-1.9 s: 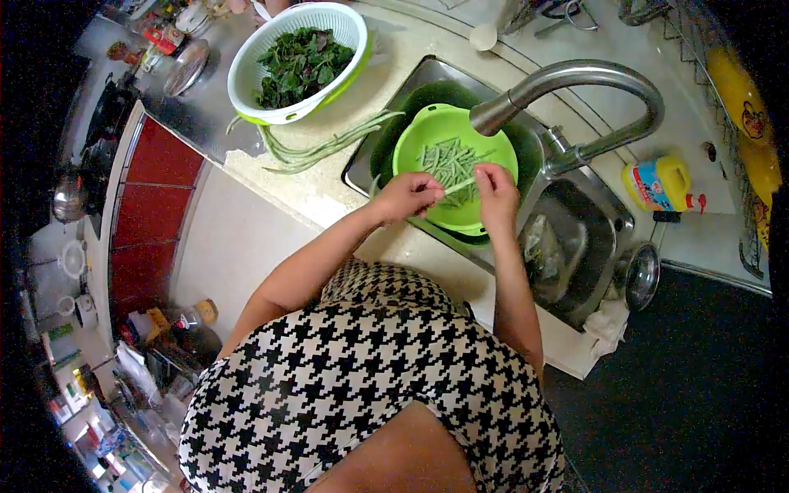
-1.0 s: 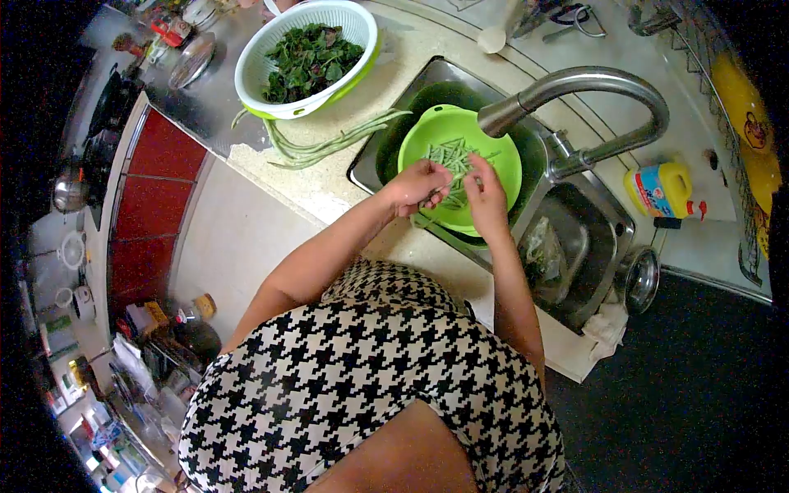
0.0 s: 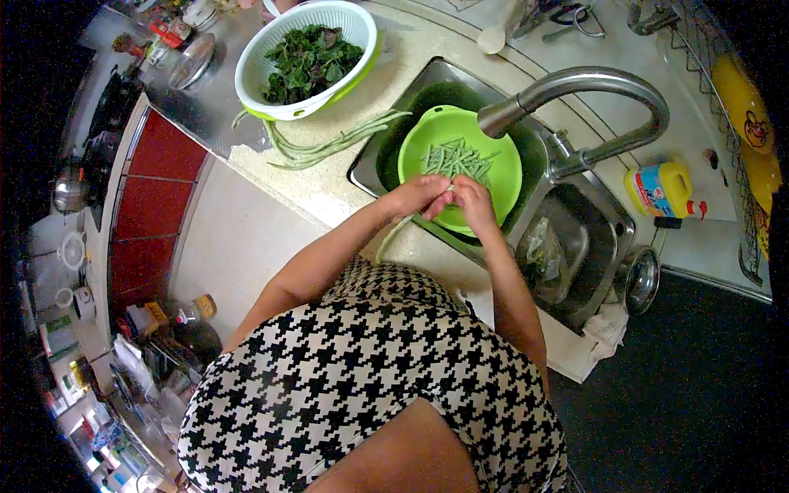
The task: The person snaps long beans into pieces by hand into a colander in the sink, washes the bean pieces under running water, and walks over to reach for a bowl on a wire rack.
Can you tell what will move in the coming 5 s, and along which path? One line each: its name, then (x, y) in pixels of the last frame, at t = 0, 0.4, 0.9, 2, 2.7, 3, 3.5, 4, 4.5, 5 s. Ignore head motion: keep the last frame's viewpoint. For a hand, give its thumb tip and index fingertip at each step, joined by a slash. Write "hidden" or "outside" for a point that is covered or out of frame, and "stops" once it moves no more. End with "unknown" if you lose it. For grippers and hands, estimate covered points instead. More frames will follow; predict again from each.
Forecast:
single long bean: (422, 205) (429, 196) (429, 184) (469, 192) (431, 182) (438, 189) (468, 204) hidden hidden hidden
bunch of long beans: (329, 145) (329, 145) (329, 145) (329, 145) (329, 145) (329, 145) (329, 145) (324, 143) (319, 168) (329, 193)
left hand: (448, 180)/(446, 201) (434, 161)/(443, 172) (428, 151)/(438, 160) (468, 196)/(465, 199) (427, 166)/(429, 171) (436, 173)/(435, 176) (464, 190)/(465, 194) (344, 157)/(336, 142) (355, 170)/(349, 150) (356, 186)/(352, 180)
right hand: (458, 187)/(454, 196) (462, 173)/(460, 171) (429, 197)/(434, 199) (496, 176)/(482, 180) (464, 172)/(471, 165) (446, 198)/(445, 193) (484, 266)/(481, 263) (518, 263)/(523, 252) (406, 179)/(407, 174) (393, 171)/(395, 161)

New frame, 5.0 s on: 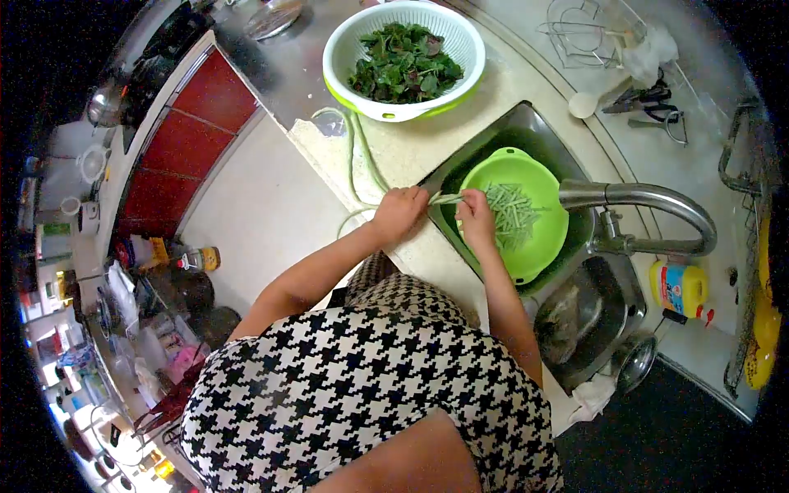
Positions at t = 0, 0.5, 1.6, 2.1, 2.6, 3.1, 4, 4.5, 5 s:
bunch of long beans: (392, 205) (425, 233) (460, 216) (445, 218) (454, 226) (459, 230) (451, 226) (454, 230) (508, 239)
left hand: (422, 207)/(420, 200) (449, 244)/(435, 235) (481, 231)/(478, 230) (468, 233)/(467, 225) (474, 243)/(482, 228) (502, 251)/(509, 236) (488, 242)/(497, 203) (488, 255)/(509, 216) (540, 272)/(543, 262)
right hand: (459, 203)/(464, 193) (477, 239)/(482, 232) (581, 313)/(592, 304) (595, 196)/(620, 194) (519, 227)/(515, 225) (526, 232)/(517, 231) (562, 250)/(555, 251) (502, 258)/(509, 249) (533, 319)/(527, 318)

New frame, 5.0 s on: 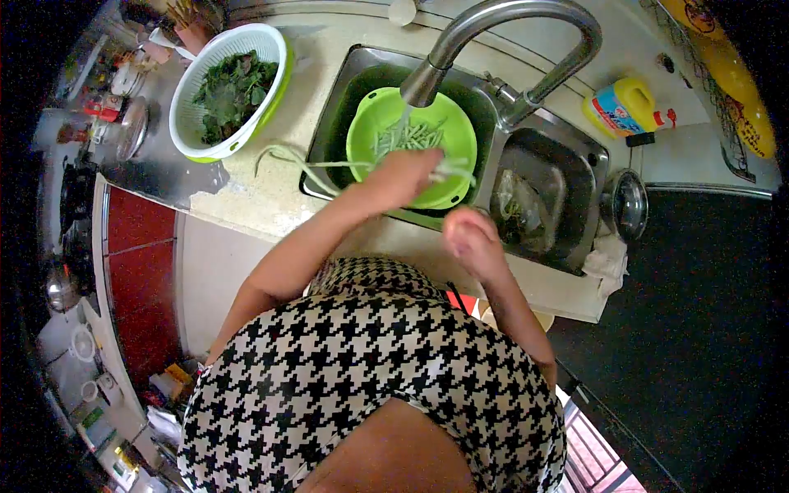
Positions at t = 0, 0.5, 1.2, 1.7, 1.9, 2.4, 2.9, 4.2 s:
bunch of long beans: (382, 170) (386, 131) (380, 164) (388, 169) (377, 183) (377, 184) (380, 199) (361, 166)
left hand: (434, 178)/(431, 167) (371, 59)/(386, 71) (387, 138)/(405, 150) (400, 150)/(413, 162) (403, 157)/(409, 170) (402, 166)/(404, 178) (390, 204)/(384, 201) (346, 131)/(369, 140)
right hand: (453, 227)/(447, 230) (515, 181)/(517, 170) (403, 123)/(405, 113) (408, 138)/(412, 112) (412, 147)/(392, 122) (419, 154)/(411, 137) (395, 206)/(402, 201) (364, 173)/(359, 181)

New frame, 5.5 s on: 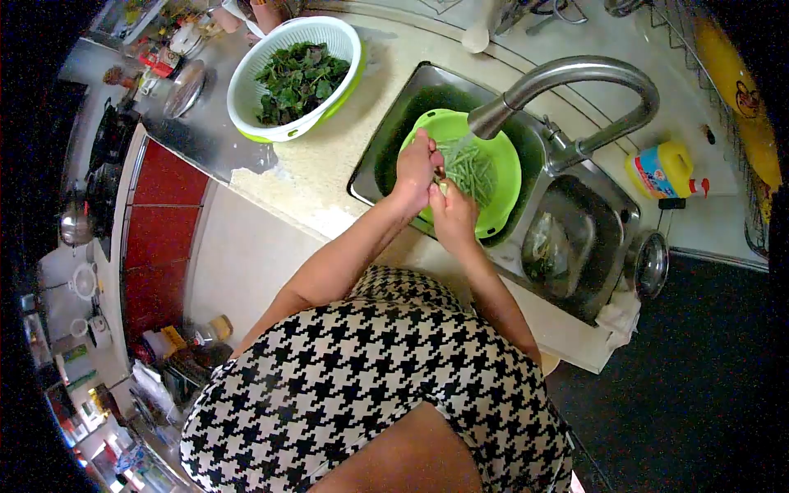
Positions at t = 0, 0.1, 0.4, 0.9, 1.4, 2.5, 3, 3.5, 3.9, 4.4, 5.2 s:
bunch of long beans: (438, 182) (440, 186) (456, 230) (478, 192) (467, 203) (421, 177) (433, 174) (480, 237) (468, 209) (454, 203) (457, 182)
left hand: (421, 132)/(432, 150) (425, 136)/(436, 153) (454, 158)/(452, 176) (477, 216)/(474, 176) (466, 216)/(457, 212) (423, 162)/(436, 168) (435, 146)/(439, 160) (460, 184)/(458, 194) (451, 160)/(442, 156) (463, 171)/(469, 179) (458, 171)/(455, 173)
right hand: (432, 187)/(437, 190) (431, 193)/(439, 194) (402, 235)/(410, 226) (510, 167)/(497, 167) (477, 161)/(476, 168) (424, 189)/(430, 168) (430, 182)/(435, 177) (426, 225)/(434, 225) (485, 167)/(471, 175) (468, 167)/(461, 151) (468, 187)/(469, 184)

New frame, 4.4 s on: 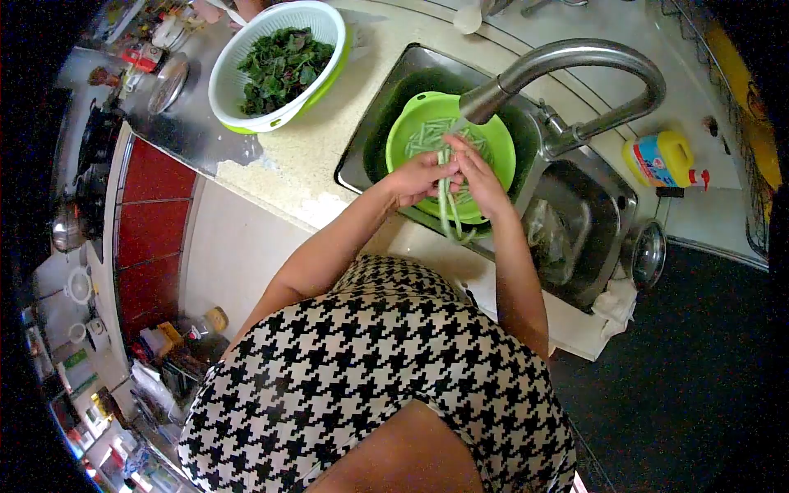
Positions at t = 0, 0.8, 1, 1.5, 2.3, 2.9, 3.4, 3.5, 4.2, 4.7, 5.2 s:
bunch of long beans: (445, 191) (449, 169) (440, 194) (451, 175) (445, 169) (478, 174) (446, 185) (440, 182) (425, 165) (425, 190) (447, 189)
left hand: (455, 158)/(461, 166) (450, 158)/(446, 159) (449, 140)/(451, 149) (451, 132)/(462, 140) (459, 174)/(458, 167) (476, 186)/(469, 165) (450, 194)/(438, 196) (439, 171)/(434, 181) (406, 142)/(420, 149) (419, 162)/(425, 172) (443, 174)/(446, 179)
right hand: (460, 153)/(453, 136) (460, 174)/(461, 171) (493, 208)/(493, 209) (514, 217)/(515, 210) (441, 185)/(444, 185) (498, 155)/(490, 156) (448, 161)/(456, 158) (454, 158)/(459, 153) (449, 178)/(447, 169) (503, 244)/(507, 244) (471, 204)/(475, 190)

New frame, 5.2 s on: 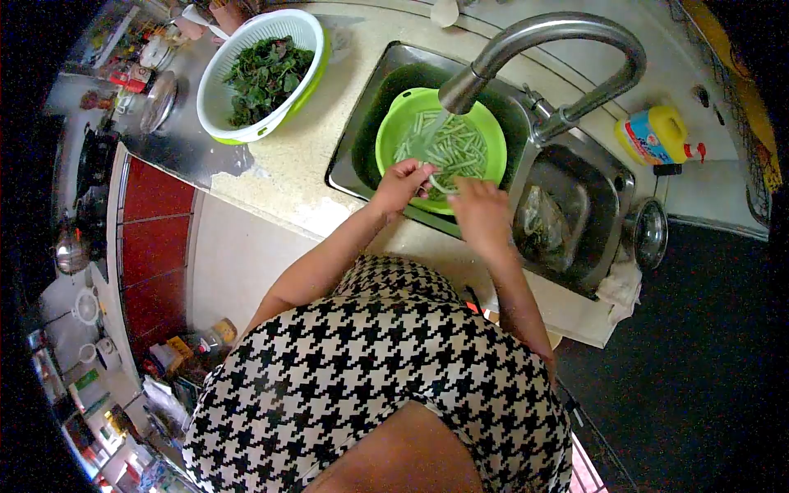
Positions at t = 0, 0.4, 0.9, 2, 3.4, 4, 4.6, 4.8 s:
bunch of long beans: (435, 182) (407, 176) hidden hidden hidden hidden hidden hidden
white colander of leafy greens: (261, 75) (261, 75) (261, 75) (261, 75) (237, 109) (257, 82) stops
pile of snapped bean pieces: (448, 148) (448, 148) (431, 153) (434, 166) (405, 159) (459, 159) (452, 161) (444, 176)
left hand: (430, 167)/(433, 172) (394, 155)/(407, 157) (404, 184)/(400, 157) (412, 184)/(416, 166) (234, 167)/(241, 166) (282, 153)/(266, 148) (328, 157)/(312, 139) (330, 162)/(314, 145)
right hand: (460, 195)/(463, 180) (435, 158)/(431, 164) (446, 188)/(477, 159) (439, 202)/(443, 173) (444, 208)/(444, 179) (443, 185)/(460, 156) (466, 137)/(473, 118) (440, 169)/(443, 148)

